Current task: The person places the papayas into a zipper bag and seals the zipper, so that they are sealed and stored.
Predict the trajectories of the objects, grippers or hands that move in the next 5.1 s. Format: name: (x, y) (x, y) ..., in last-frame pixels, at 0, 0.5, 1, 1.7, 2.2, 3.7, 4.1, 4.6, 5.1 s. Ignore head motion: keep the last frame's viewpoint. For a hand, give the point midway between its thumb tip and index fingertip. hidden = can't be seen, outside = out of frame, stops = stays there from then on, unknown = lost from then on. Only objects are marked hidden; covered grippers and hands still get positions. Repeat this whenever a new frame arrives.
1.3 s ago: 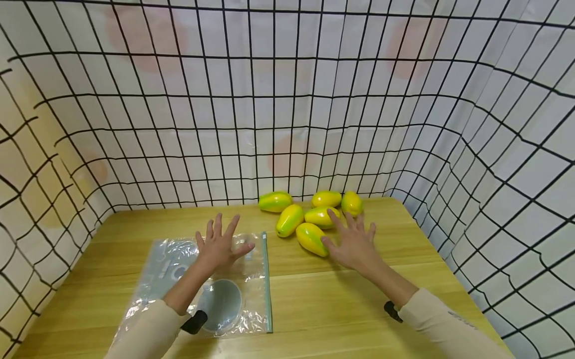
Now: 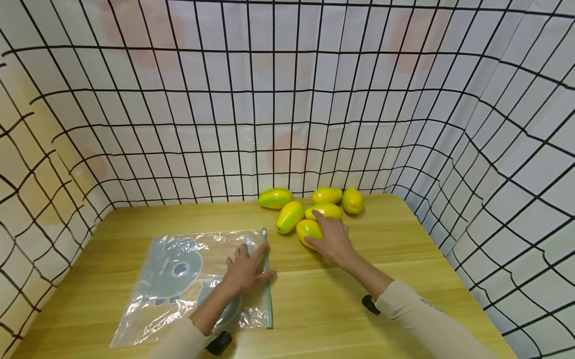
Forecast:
clear zipper bag with blue cartoon print: (201, 283) (201, 283) (199, 282) (199, 282) (199, 281) (208, 271) stops

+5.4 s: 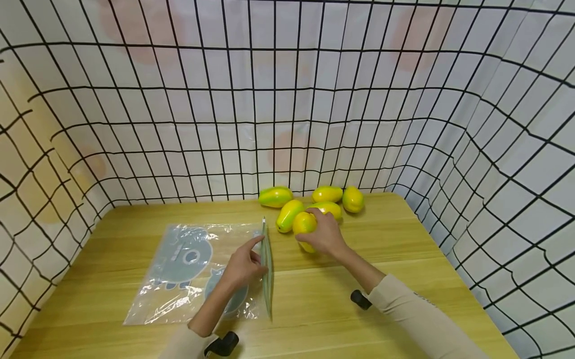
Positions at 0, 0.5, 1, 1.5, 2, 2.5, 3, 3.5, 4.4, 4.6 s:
yellow-green papaya: (305, 230) (302, 231) (300, 232) (295, 233) (290, 233) (288, 234) (285, 239) (282, 242) stops
right hand: (305, 223) (301, 221) (300, 220) (299, 221) (296, 221) (297, 222) (295, 228) (293, 232) (292, 240) (290, 242)

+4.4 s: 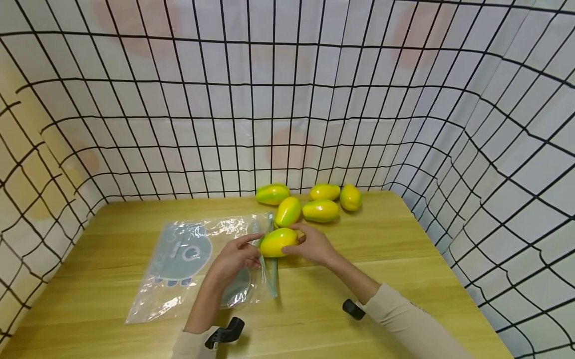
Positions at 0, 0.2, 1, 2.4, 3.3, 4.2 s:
yellow-green papaya: (279, 242) (278, 243) (270, 244) (252, 238) (246, 235) (243, 233)
right hand: (290, 238) (288, 241) (282, 244) (271, 237) (273, 237) (269, 235)

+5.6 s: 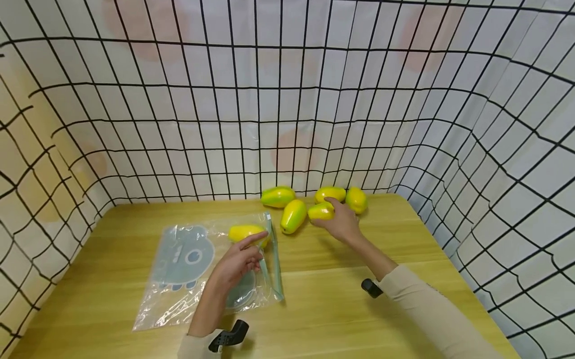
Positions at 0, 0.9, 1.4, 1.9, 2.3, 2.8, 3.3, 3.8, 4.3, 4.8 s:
yellow-green papaya: (325, 212) (326, 213) (324, 213) (324, 213) (324, 213) (327, 213) (329, 212) (327, 210) (313, 222) (300, 237)
right hand: (323, 208) (336, 210) (335, 212) (334, 211) (334, 214) (336, 214) (339, 213) (336, 212) (322, 223) (309, 237)

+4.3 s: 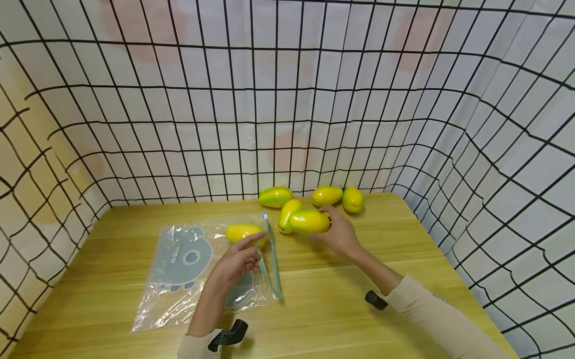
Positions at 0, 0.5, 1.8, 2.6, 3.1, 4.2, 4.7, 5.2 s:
yellow-green papaya: (310, 221) (297, 237) (280, 258) (269, 263) (264, 265) (254, 268) (250, 269) (249, 270)
right hand: (319, 222) (306, 236) (289, 252) (284, 253) (281, 255) (271, 259) stops

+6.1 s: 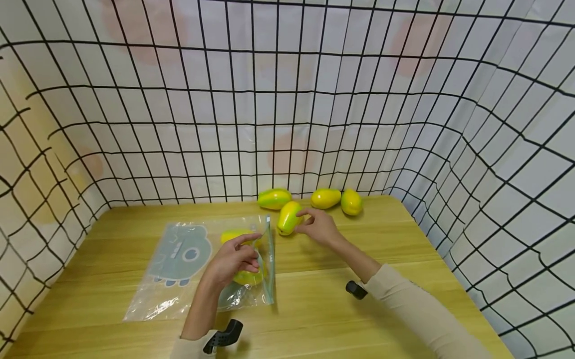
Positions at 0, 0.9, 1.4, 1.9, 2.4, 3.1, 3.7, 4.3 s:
right hand: (299, 222) (298, 210) (292, 207) (290, 211) (292, 215) (296, 219) (300, 220) (301, 222)

